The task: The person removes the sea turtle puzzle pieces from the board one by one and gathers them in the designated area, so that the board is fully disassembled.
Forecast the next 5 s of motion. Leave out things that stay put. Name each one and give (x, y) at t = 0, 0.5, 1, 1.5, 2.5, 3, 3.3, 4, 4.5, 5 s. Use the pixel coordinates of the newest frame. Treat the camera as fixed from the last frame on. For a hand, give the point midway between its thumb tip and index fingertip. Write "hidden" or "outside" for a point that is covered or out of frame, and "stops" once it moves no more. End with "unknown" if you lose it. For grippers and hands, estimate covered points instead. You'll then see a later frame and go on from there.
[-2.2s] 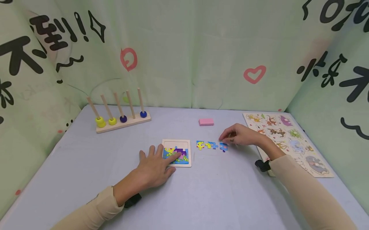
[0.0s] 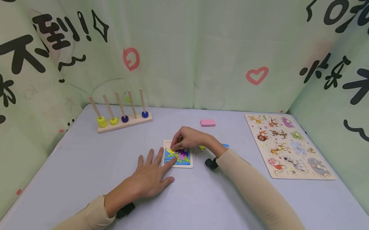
yellow and blue edge puzzle piece: (170, 152) (170, 152) (170, 152) (170, 151) (170, 150) (182, 148) (191, 149) (203, 154) stops
right hand: (178, 149) (178, 149) (178, 148) (178, 148) (179, 146) (191, 145) (198, 145) (211, 149) stops

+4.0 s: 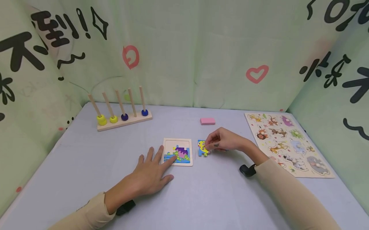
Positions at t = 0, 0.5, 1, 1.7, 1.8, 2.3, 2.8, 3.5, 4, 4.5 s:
right hand: (211, 147) (211, 148) (210, 149) (210, 149) (209, 149) (201, 147) (186, 146) (182, 145) stops

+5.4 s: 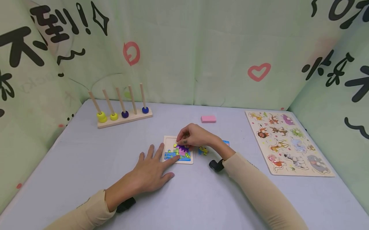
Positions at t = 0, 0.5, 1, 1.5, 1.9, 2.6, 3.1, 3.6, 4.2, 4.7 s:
purple, pink and yellow puzzle piece: (179, 149) (179, 148) (179, 148) (179, 148) (179, 148) (181, 146) (192, 149) (204, 149) (214, 151) (215, 152)
right hand: (184, 144) (183, 144) (183, 144) (183, 144) (183, 144) (186, 140) (198, 142) (209, 144) (219, 145) (221, 146)

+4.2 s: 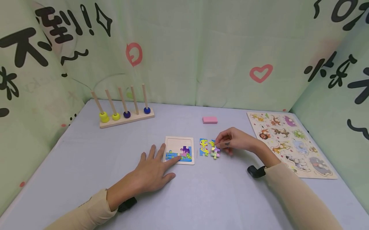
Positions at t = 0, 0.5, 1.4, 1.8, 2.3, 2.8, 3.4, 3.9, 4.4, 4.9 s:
right hand: (220, 146) (222, 147) (221, 147) (221, 147) (221, 147) (211, 144) (192, 144) stops

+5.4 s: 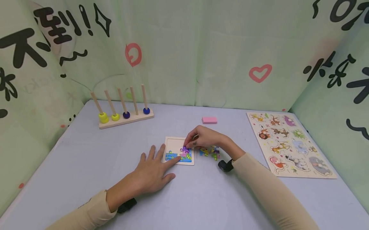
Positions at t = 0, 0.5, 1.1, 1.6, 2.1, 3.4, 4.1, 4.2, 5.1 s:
purple and blue edge puzzle piece: (186, 150) (186, 150) (186, 149) (186, 149) (192, 148) (223, 153) (227, 154) stops
right hand: (191, 146) (191, 146) (191, 146) (192, 145) (198, 144) (227, 148) (231, 150) stops

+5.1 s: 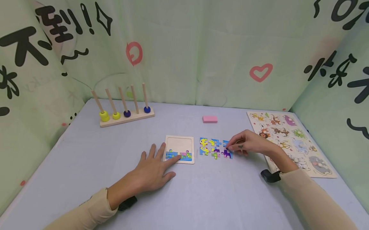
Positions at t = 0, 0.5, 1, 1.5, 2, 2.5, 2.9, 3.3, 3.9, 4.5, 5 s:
blue water corner puzzle piece: (171, 155) (171, 155) (171, 155) (171, 155) (171, 155) (171, 155) (171, 155) (170, 156) (170, 155) (173, 153) (185, 152)
right hand: (232, 148) (214, 145) (193, 143) (182, 147) (177, 149) (177, 150) (177, 150) (177, 149) (177, 149) (179, 147) (190, 145)

